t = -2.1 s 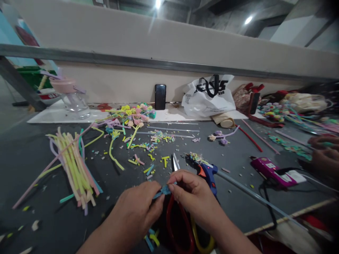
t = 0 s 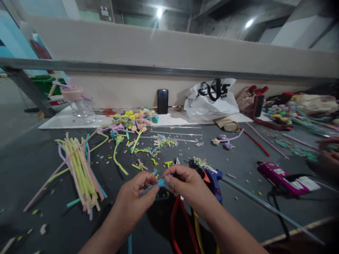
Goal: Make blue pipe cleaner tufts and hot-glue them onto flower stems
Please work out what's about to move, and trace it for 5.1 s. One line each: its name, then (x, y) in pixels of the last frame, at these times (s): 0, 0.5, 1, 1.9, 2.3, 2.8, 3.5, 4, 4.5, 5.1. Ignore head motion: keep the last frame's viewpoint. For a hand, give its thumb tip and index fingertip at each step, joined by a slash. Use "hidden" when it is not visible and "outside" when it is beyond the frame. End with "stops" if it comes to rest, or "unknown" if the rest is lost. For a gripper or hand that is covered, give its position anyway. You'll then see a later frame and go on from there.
blue pipe cleaner stem with tuft: (160, 183) (159, 182) (157, 180) (143, 166) (149, 171) (144, 167) (151, 171) (153, 173) (153, 178) (152, 175)
short yellow pipe cleaner piece: hidden hidden hidden (145, 177) (146, 179) (148, 181) (152, 191) (157, 179) stops
left hand: (157, 188)/(158, 186) (153, 187)/(158, 193) (153, 180)/(155, 188) (143, 169)/(140, 182) (148, 176)/(144, 186) (143, 172)/(142, 181) (148, 176)/(147, 184) (150, 179)/(149, 189) (154, 181)/(151, 193) (151, 178)/(145, 192)
right hand: (165, 180)/(164, 180) (159, 176)/(162, 179) (161, 176)/(159, 173) (161, 178)/(153, 175) (159, 179)/(155, 180) (156, 177)/(152, 177) (160, 185)/(158, 192) (168, 172)/(170, 179) (165, 172)/(166, 179) (168, 182)/(159, 182)

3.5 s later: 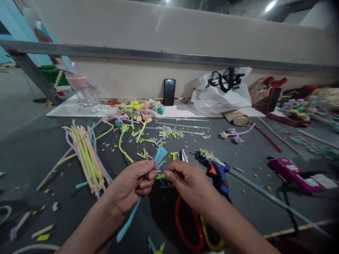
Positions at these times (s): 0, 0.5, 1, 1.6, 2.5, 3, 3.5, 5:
blue pipe cleaner stem with tuft: (158, 158) (161, 160) (161, 165) (159, 162) (167, 163) (164, 160) (165, 161) (162, 162)
blue hot glue gun: (219, 171) (219, 171) (219, 171) (219, 171) (228, 181) (239, 180) (215, 183) (217, 190)
short yellow pipe cleaner piece: (160, 176) (168, 164) (165, 167) (162, 167) (160, 171) stops
left hand: (155, 163)/(154, 171) (157, 166)/(156, 175) (161, 168)/(158, 179) (157, 166)/(152, 178) (162, 168)/(156, 183) (162, 164)/(162, 171) (164, 164)/(158, 175) (161, 167)/(159, 175)
right hand: (167, 173)/(165, 179) (177, 160)/(178, 166) (173, 160)/(174, 166) (175, 170)/(165, 171) (232, 191)/(227, 191) (234, 210)/(214, 187) (212, 212)/(207, 198) (212, 207)/(203, 201)

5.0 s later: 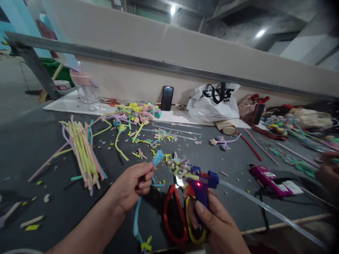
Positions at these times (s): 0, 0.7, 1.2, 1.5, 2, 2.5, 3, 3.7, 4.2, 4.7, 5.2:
blue pipe cleaner stem with tuft: (156, 160) (146, 152) (153, 158) (156, 161) (159, 165) (163, 170) (164, 173) (165, 176) (165, 174) (161, 164) (186, 227)
blue hot glue gun: (200, 181) (209, 180) stops
short blue pipe cleaner piece: (158, 186) (158, 186) (163, 183) (166, 181) (171, 177) (167, 168) (167, 171) (168, 174) (169, 172) hidden hidden
left hand: (155, 165)/(153, 172) (142, 159)/(145, 163) (150, 163)/(151, 170) (153, 164)/(152, 173) (157, 167)/(156, 176) (161, 171)/(153, 183) (163, 173)/(153, 185) (164, 178)/(155, 186) (162, 175)/(159, 183) (160, 168)/(157, 175) (183, 245)/(175, 249)
right hand: (197, 200)/(189, 196) (215, 177)/(209, 192) (165, 189)/(159, 189) (165, 186)/(159, 184) (182, 176)/(177, 180) (175, 169)/(173, 174) (174, 169)/(173, 175) (175, 172)/(174, 176) (178, 169)/(176, 166) (177, 211)/(178, 221) outside/(208, 237)

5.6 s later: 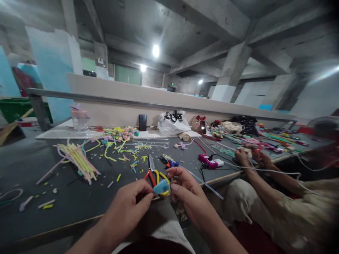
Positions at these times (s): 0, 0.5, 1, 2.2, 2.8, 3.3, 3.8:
blue pipe cleaner stem with tuft: (158, 189) (160, 193) (161, 198) (157, 201) (140, 181) (132, 177) (129, 181)
left hand: (152, 195)/(152, 202) (148, 205)/(149, 211) (151, 209)/(151, 216) (152, 204)/(151, 213) (140, 187)/(138, 197) (129, 185)/(131, 191) (127, 189)/(127, 196)
right hand: (170, 185)/(168, 173) (170, 190)/(169, 186) (164, 197)/(166, 192) (160, 203)/(161, 198) (169, 176)/(169, 175) (187, 175)/(184, 171) (171, 162)/(172, 164)

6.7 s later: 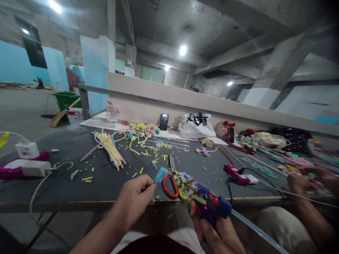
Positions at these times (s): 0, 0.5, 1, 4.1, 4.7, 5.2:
blue pipe cleaner stem with tuft: (158, 178) (159, 175) (156, 169) (162, 177) (155, 154) (145, 147)
blue hot glue gun: (209, 202) hidden hidden hidden (196, 166) (196, 163)
left hand: (154, 186)/(153, 194) (153, 182)/(149, 187) (155, 179)/(151, 183) (146, 183)/(156, 179) (154, 159)/(152, 162) (145, 153)/(144, 154)

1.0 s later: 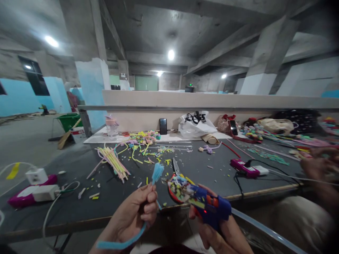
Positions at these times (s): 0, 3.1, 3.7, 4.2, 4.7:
blue pipe cleaner stem with tuft: (156, 176) (163, 184) (155, 161) (145, 155) (146, 158)
blue hot glue gun: hidden hidden (200, 167) (199, 164) (196, 160)
left hand: (155, 187)/(152, 191) (148, 191)/(157, 186) (155, 166)/(154, 169) (146, 161)/(145, 163) (145, 162)/(145, 165)

